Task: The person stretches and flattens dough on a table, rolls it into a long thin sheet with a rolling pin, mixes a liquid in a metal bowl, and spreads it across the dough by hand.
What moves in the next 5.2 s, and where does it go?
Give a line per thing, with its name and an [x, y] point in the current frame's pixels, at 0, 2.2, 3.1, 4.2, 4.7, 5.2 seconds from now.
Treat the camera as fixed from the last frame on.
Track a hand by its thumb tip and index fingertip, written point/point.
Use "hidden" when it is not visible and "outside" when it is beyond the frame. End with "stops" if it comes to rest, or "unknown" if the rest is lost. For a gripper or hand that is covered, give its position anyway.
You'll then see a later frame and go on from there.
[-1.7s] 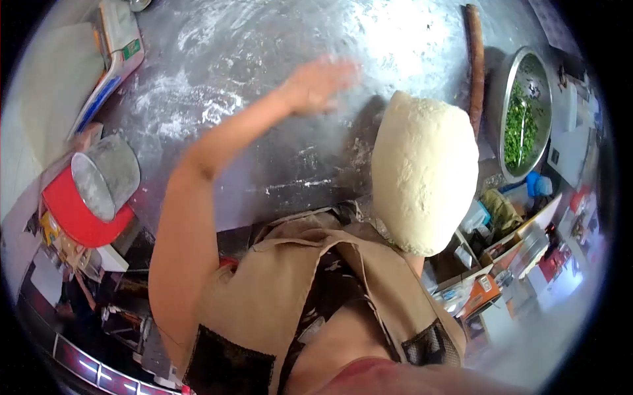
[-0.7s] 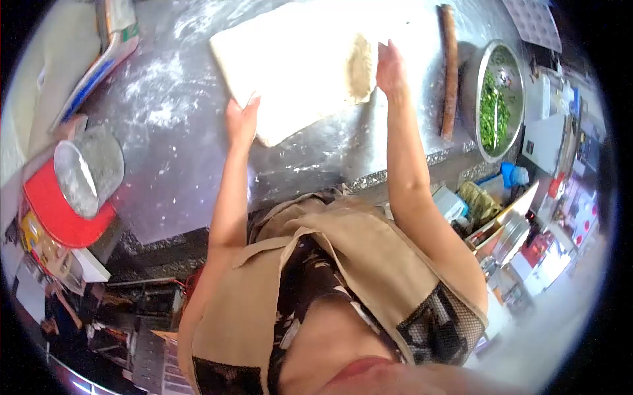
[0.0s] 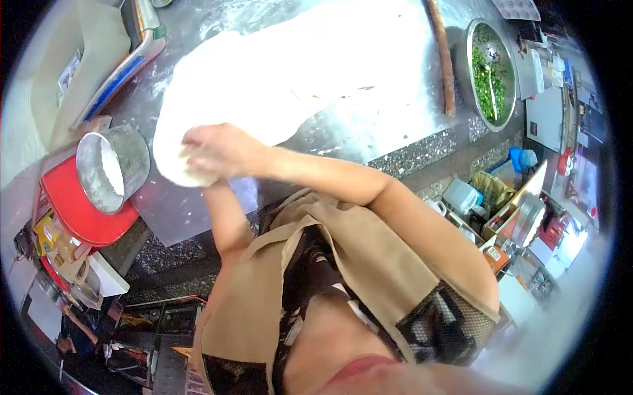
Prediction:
sheet of white dough: [282, 79] [313, 65] [321, 63] [277, 90] [307, 77] [366, 50]
right hand: [200, 151]/[195, 131] [325, 77]/[318, 53] [412, 21]/[430, 26] [295, 49]/[290, 24] [362, 66]/[373, 51] [480, 89]/[475, 83]

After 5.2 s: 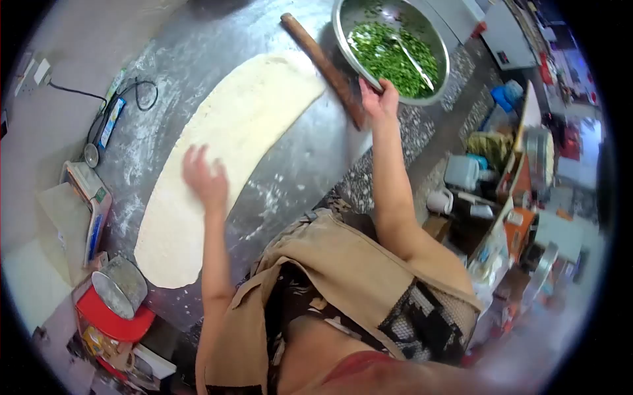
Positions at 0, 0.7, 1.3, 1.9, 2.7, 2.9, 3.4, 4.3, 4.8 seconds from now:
sheet of white dough: [216, 146] [225, 136] [178, 214] [189, 261] [191, 189] [193, 189] [193, 190] [238, 119] [243, 124]
wooden rolling pin: [324, 67] [330, 56] [396, 31] stops
steel bowl of chopped greens: [391, 49] [420, 5] stops
left hand: [217, 163]/[205, 147] [294, 68]/[296, 56] [189, 215]/[178, 202] [183, 232]/[181, 214] [191, 197]/[185, 193] [194, 199]/[193, 195] [194, 200]/[196, 198] [301, 66]/[281, 54] [336, 24]/[310, 14]
right hand: [383, 78]/[374, 75] [349, 81]/[350, 54] [212, 157]/[200, 146] [138, 302]/[138, 297] [290, 39]/[279, 38] [333, 34]/[324, 22] [265, 135]/[247, 121] [284, 69]/[266, 76] [337, 24]/[318, 27]

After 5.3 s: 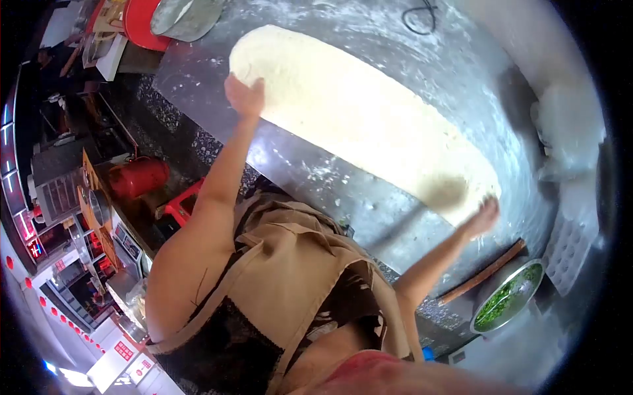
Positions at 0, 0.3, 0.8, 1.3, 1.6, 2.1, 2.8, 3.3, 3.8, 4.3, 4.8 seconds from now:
sheet of white dough: [366, 118] [394, 131] [414, 145] [424, 164] [416, 162] hidden hidden [359, 111] [359, 112] [374, 123] [374, 123]
left hand: [268, 81]/[244, 69] [277, 67]/[267, 49] [193, 25]/[195, 21] [185, 11]/[187, 6] [271, 43]/[269, 25] [303, 114]/[312, 90] [274, 118]/[283, 93] [228, 44]/[245, 39] [224, 49]/[222, 41] [161, 29]/[157, 20] [164, 30]/[156, 27]
right hand: [490, 202]/[491, 196] [345, 65]/[333, 55] [354, 72]/[349, 58] [407, 146]/[405, 123] [412, 154]/[409, 131] unknown

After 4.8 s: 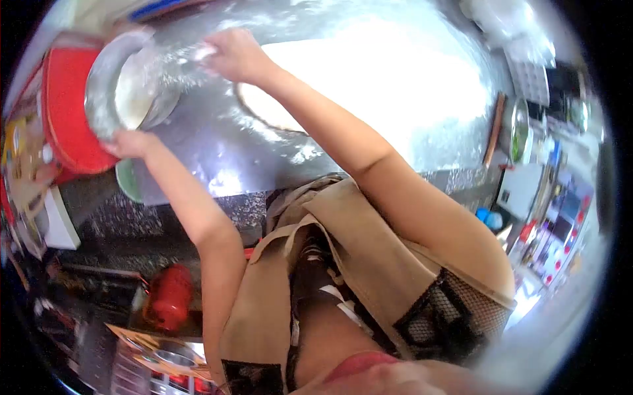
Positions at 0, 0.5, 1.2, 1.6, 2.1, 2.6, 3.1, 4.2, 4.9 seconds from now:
wooden rolling pin: [496, 128] [496, 128] [496, 128] [496, 128] [496, 128] [502, 119] [469, 87] [448, 93] [483, 99]
left hand: [117, 129]/[101, 135] [298, 67]/[276, 49] [283, 62]/[256, 54] [308, 82]/[292, 63] [460, 103]/[461, 84] [432, 62]/[426, 45] [445, 122]/[451, 109] [445, 71]/[453, 66] [487, 78]/[490, 74]
right hand: [206, 65]/[202, 60] [426, 63]/[422, 54] [432, 55]/[428, 47] [441, 80]/[438, 76] [481, 86]/[481, 83] [492, 129]/[499, 129] [468, 111]/[470, 105] [448, 127]/[458, 123] [480, 124]/[486, 125]

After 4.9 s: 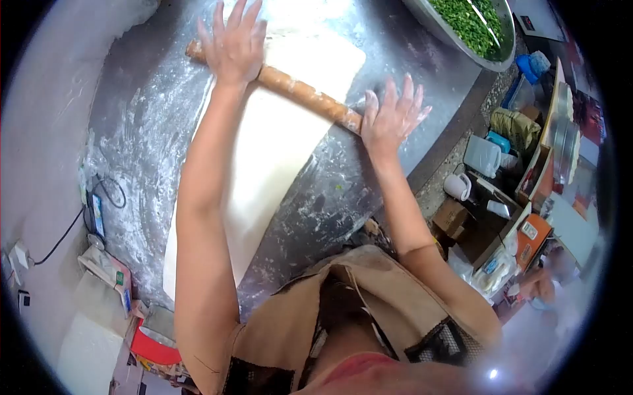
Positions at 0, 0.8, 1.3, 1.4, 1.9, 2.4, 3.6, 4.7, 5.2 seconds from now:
wooden rolling pin: [297, 92] [317, 32] [328, 13] [318, 31] [322, 25] [223, 235] [203, 305] [205, 330] [241, 235]
left hand: [259, 38]/[259, 14] outside outside outside outside [253, 273]/[234, 271] [224, 313]/[213, 318] [227, 337]/[220, 341] [202, 279]/[183, 279]
right hand: [356, 110]/[373, 90] [402, 49]/[404, 43] [398, 33]/[404, 30] [383, 56]/[396, 41] [372, 64]/[388, 44] [188, 187]/[173, 196] [190, 313]/[182, 314] [205, 334]/[198, 336] [233, 268]/[247, 256]

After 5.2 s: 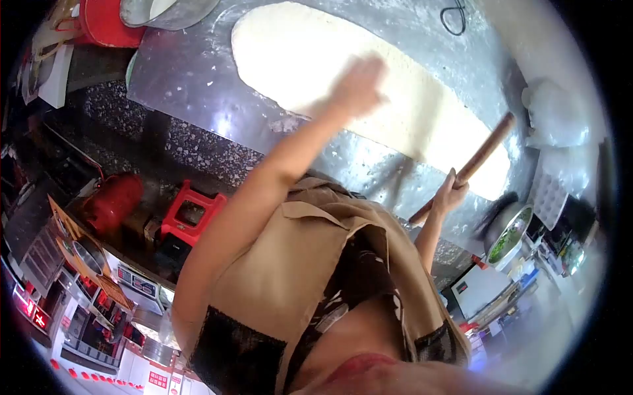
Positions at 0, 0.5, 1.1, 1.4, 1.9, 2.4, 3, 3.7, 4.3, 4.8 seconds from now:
wooden rolling pin: [467, 170] [470, 195] [484, 227] [497, 212] [457, 148] [475, 147] [473, 156] [451, 185] [411, 46] [396, 93]
left hand: [377, 95]/[373, 65] [389, 91]/[387, 67] [457, 116]/[456, 96] [475, 210]/[481, 208] [429, 107]/[449, 95] [455, 123]/[461, 101] [453, 138]/[458, 117] [432, 171]/[444, 163] outside [371, 30]/[368, 11]
right hand: [454, 166]/[456, 174] [456, 198]/[460, 204] [474, 230]/[477, 232] [485, 219]/[491, 220] [456, 162]/[462, 157] [490, 150]/[500, 144] [492, 164]/[499, 159] [465, 201]/[477, 196] [468, 52]/[484, 51] [457, 86]/[466, 80]

